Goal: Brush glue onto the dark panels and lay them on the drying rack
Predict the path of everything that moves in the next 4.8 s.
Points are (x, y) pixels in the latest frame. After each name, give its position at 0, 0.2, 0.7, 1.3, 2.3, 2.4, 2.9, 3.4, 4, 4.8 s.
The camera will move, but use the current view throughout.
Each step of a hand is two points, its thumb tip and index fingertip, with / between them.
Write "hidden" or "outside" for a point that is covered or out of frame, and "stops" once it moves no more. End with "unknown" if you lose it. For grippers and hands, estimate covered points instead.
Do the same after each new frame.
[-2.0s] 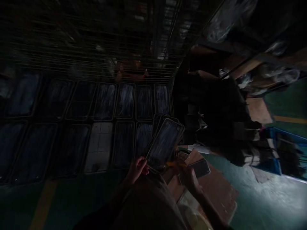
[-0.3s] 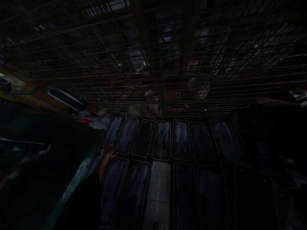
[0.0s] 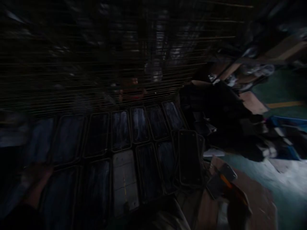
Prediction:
orange-handled glue brush: hidden (240, 201) (247, 224) outside outside outside hidden hidden (208, 143) (208, 160)
dark rounded panel: (189, 158) (189, 158) (199, 160) (193, 157) (193, 157) (193, 157) stops

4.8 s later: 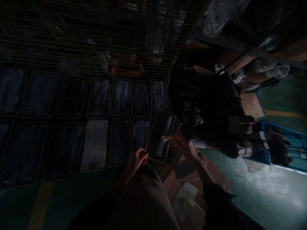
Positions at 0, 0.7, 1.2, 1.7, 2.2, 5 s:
orange-handled glue brush: (173, 138) (160, 159) (166, 120) (162, 156) (170, 155) (182, 128)
dark rounded panel: (160, 135) (160, 134) (159, 136) (160, 133) (161, 135) (66, 95)
left hand: (150, 153)/(146, 153) (148, 153)/(146, 152) (147, 153)/(147, 151) (146, 153)/(146, 151) (147, 153)/(145, 150) (114, 137)/(114, 138)
right hand: (175, 141)/(171, 138) (160, 161)/(155, 158) (164, 124)/(163, 122) (167, 156)/(163, 155) (174, 155)/(169, 152) (182, 132)/(181, 128)

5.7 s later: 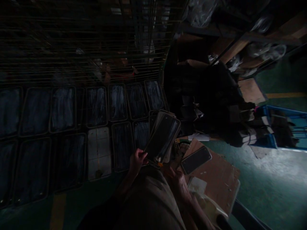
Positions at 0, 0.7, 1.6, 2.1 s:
orange-handled glue brush: (164, 167) (164, 146) (172, 127) (163, 146)
right hand: (167, 173)/(161, 169) (166, 153)/(161, 150) (177, 125)/(175, 126) (166, 149)/(163, 147)

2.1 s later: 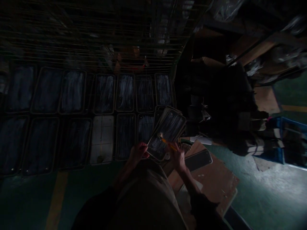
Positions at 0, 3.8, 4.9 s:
orange-handled glue brush: (167, 142) (204, 202) (197, 210)
dark rounded panel: (166, 133) (97, 92) (97, 92)
light grey rounded panel: (169, 148) (169, 148) (172, 134)
left hand: (148, 147)/(147, 147) (135, 141)/(131, 142) (158, 150)/(149, 149)
right hand: (169, 146)/(166, 144) (208, 200)/(204, 201) (195, 208)/(195, 208)

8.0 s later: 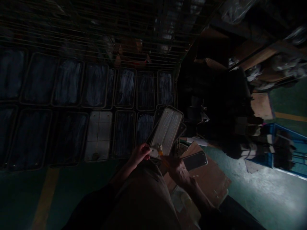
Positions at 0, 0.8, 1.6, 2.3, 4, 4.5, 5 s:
orange-handled glue brush: (163, 157) (169, 128) (178, 145) (183, 143) hidden hidden (188, 132)
light grey rounded panel: (166, 132) (166, 133) (165, 134) (166, 134) (113, 135) (61, 140) (64, 140)
left hand: (152, 150)/(149, 149) (152, 149)/(149, 147) (154, 152)/(150, 149) (153, 152)/(152, 145) (79, 163)/(87, 157) (35, 164)/(39, 159) unknown
right hand: (165, 161)/(159, 158) (168, 131)/(164, 128) (180, 150)/(175, 145) (186, 144)/(182, 140) unknown

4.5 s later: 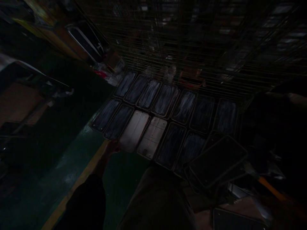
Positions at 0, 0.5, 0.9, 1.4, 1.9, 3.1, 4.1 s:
orange-handled glue brush: hidden (264, 182) (252, 164) (221, 200) (254, 159) (216, 179) (248, 183)
dark rounded panel: (219, 160) (219, 160) (222, 163) (222, 165) (223, 163) (223, 161) (224, 164)

